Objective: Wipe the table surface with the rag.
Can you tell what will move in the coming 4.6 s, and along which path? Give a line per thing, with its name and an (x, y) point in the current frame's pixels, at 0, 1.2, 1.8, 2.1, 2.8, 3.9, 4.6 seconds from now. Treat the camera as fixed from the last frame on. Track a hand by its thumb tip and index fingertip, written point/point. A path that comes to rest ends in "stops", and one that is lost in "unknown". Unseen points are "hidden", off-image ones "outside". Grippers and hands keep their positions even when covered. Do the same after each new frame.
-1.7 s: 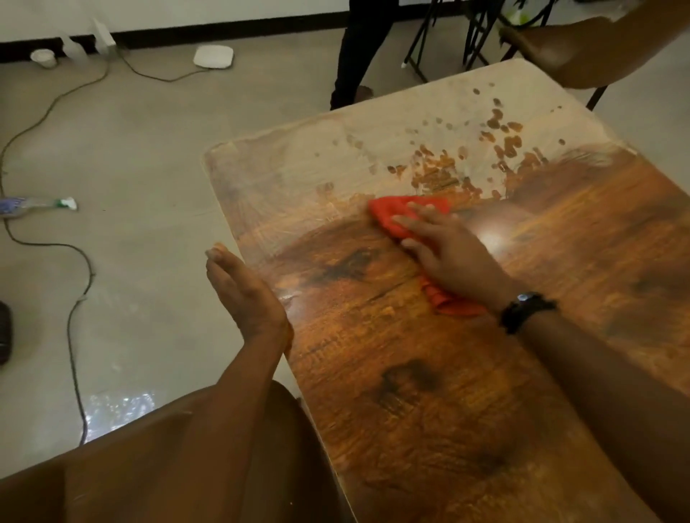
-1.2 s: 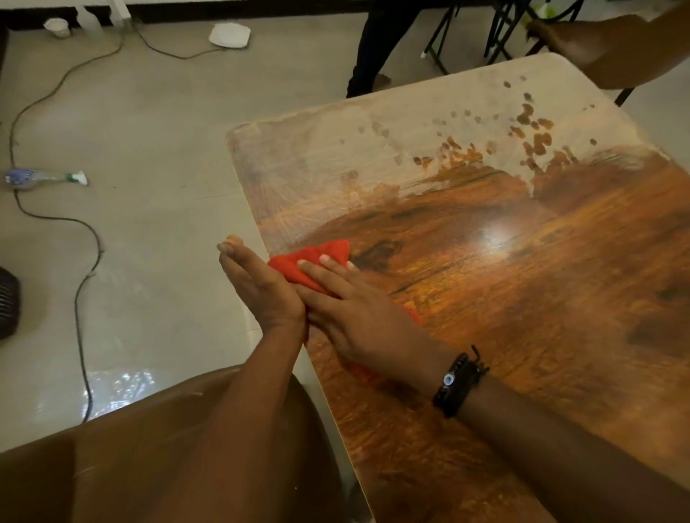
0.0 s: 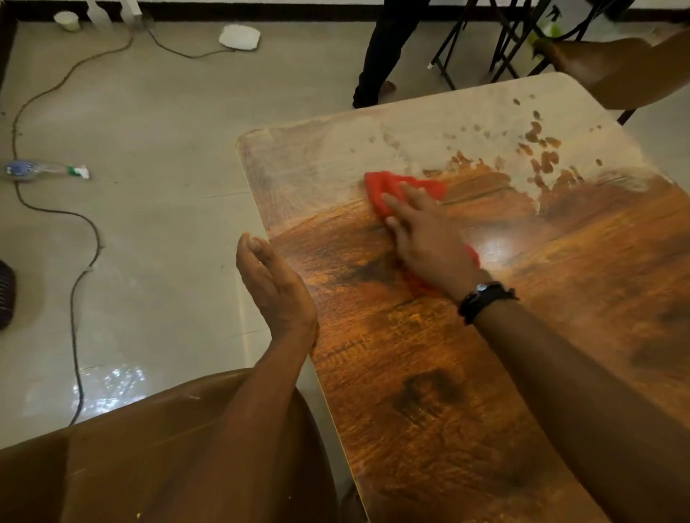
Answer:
red rag: (416, 224) (560, 190) (578, 201) (656, 175) (637, 162) (513, 163) (538, 177)
left hand: (247, 247)/(242, 232) (358, 244)/(325, 217) (516, 205)/(486, 170) (525, 220)/(493, 186) (520, 215)/(486, 177) (507, 211)/(473, 191) (505, 215)/(473, 191)
right hand: (394, 217)/(387, 191) (554, 190)/(543, 175) (571, 197)/(555, 179) (654, 167)/(646, 157) (632, 151)/(623, 139) (504, 162)/(488, 148) (530, 177)/(514, 158)

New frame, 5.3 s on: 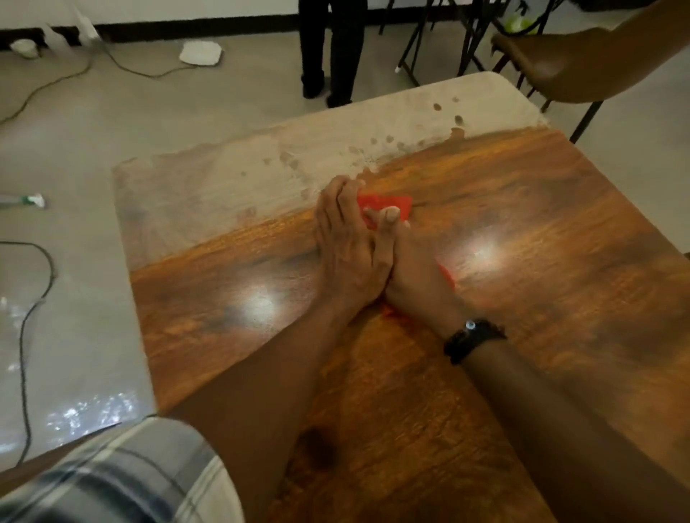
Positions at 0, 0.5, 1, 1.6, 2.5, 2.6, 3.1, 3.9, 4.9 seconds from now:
red rag: (397, 246) (381, 240) (227, 245) (164, 256) (321, 164) (325, 162) (243, 153) (295, 130) (350, 137)
left hand: (391, 206)/(360, 186) (130, 227)/(101, 220) (69, 238)/(77, 220) (56, 237)/(47, 226) (68, 237)/(82, 218) (67, 236)/(88, 220) (72, 233)/(69, 223) (96, 234)/(84, 218) (143, 231)/(119, 210)
right hand: (367, 240)/(349, 217) (351, 232)/(353, 206) (209, 242)/(188, 223) (143, 257)/(120, 235) (306, 153)/(298, 144) (305, 152)/(303, 141) (218, 140)/(209, 125) (270, 112)/(274, 95) (328, 126)/(328, 111)

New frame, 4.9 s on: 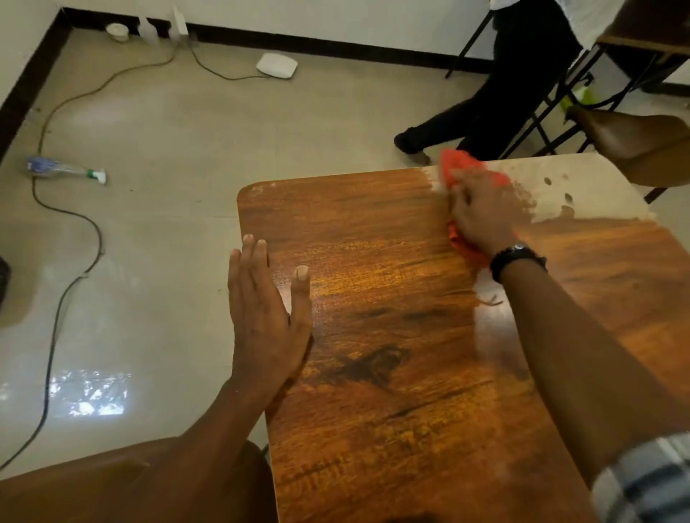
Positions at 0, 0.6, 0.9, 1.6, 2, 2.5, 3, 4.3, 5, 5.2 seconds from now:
red rag: (474, 201) (509, 179) (513, 180) (450, 174) (581, 179) (562, 171) (649, 228) (531, 233) outside outside
left hand: (302, 271)/(265, 237) (327, 280)/(297, 244) (477, 201)/(434, 190) (496, 202)/(458, 161) (495, 216)/(472, 186) (491, 217)/(472, 189) (493, 217)/(475, 192) (504, 220)/(501, 185) outside outside
right hand: (457, 187)/(455, 171) (503, 163)/(504, 149) (504, 163)/(508, 146) (437, 190)/(426, 163) (576, 168)/(576, 154) (559, 156)/(549, 144) (647, 213)/(645, 202) (517, 224)/(508, 203) outside outside

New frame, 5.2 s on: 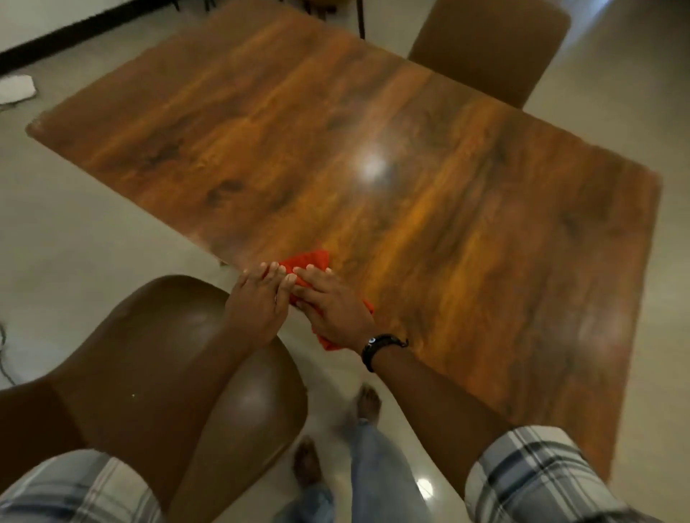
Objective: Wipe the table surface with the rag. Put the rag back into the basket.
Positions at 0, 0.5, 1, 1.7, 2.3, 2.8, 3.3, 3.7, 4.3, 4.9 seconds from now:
red rag: (323, 294) (538, 378) (592, 414) (591, 338) (587, 177) (652, 234) (586, 413) (494, 362) (398, 197) (305, 341)
left hand: (286, 282)/(281, 267) (525, 362)/(499, 336) (575, 393)/(547, 363) (576, 303)/(549, 273) (558, 234)/(523, 224) (566, 249)/(528, 225) (483, 392)/(456, 349) (431, 357)/(408, 319) (330, 271)/(313, 247) (245, 358)/(219, 337)
right hand: (302, 303)/(291, 282) (524, 386)/(514, 356) (569, 421)/(560, 388) (580, 346)/(564, 319) (583, 171)/(574, 158) (642, 226)/(640, 212) (559, 415)/(562, 382) (473, 363)/(476, 330) (384, 195)/(379, 179) (287, 338)/(269, 322)

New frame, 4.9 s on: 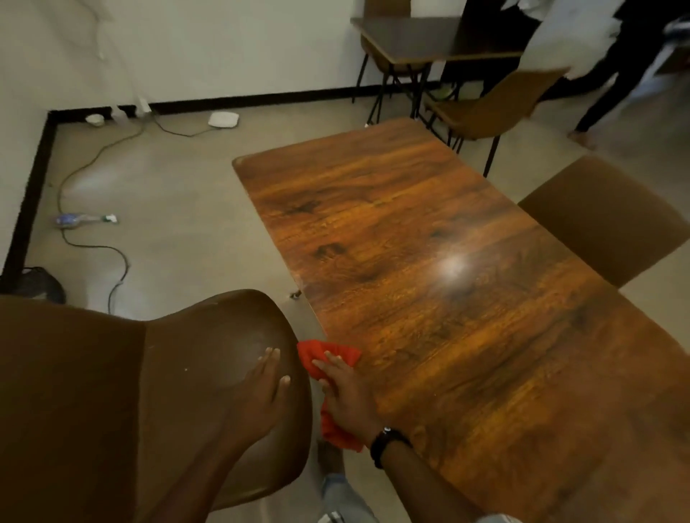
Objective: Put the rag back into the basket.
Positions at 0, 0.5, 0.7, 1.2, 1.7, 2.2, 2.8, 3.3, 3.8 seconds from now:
red rag: (335, 388) (178, 468) (111, 498) outside outside outside hidden hidden hidden
left hand: (286, 378)/(275, 351) (118, 462)/(129, 447) (45, 505)/(50, 495) outside outside outside outside unknown
right hand: (324, 378)/(316, 358) (148, 464)/(158, 431) (77, 507)/(90, 464) outside outside outside unknown

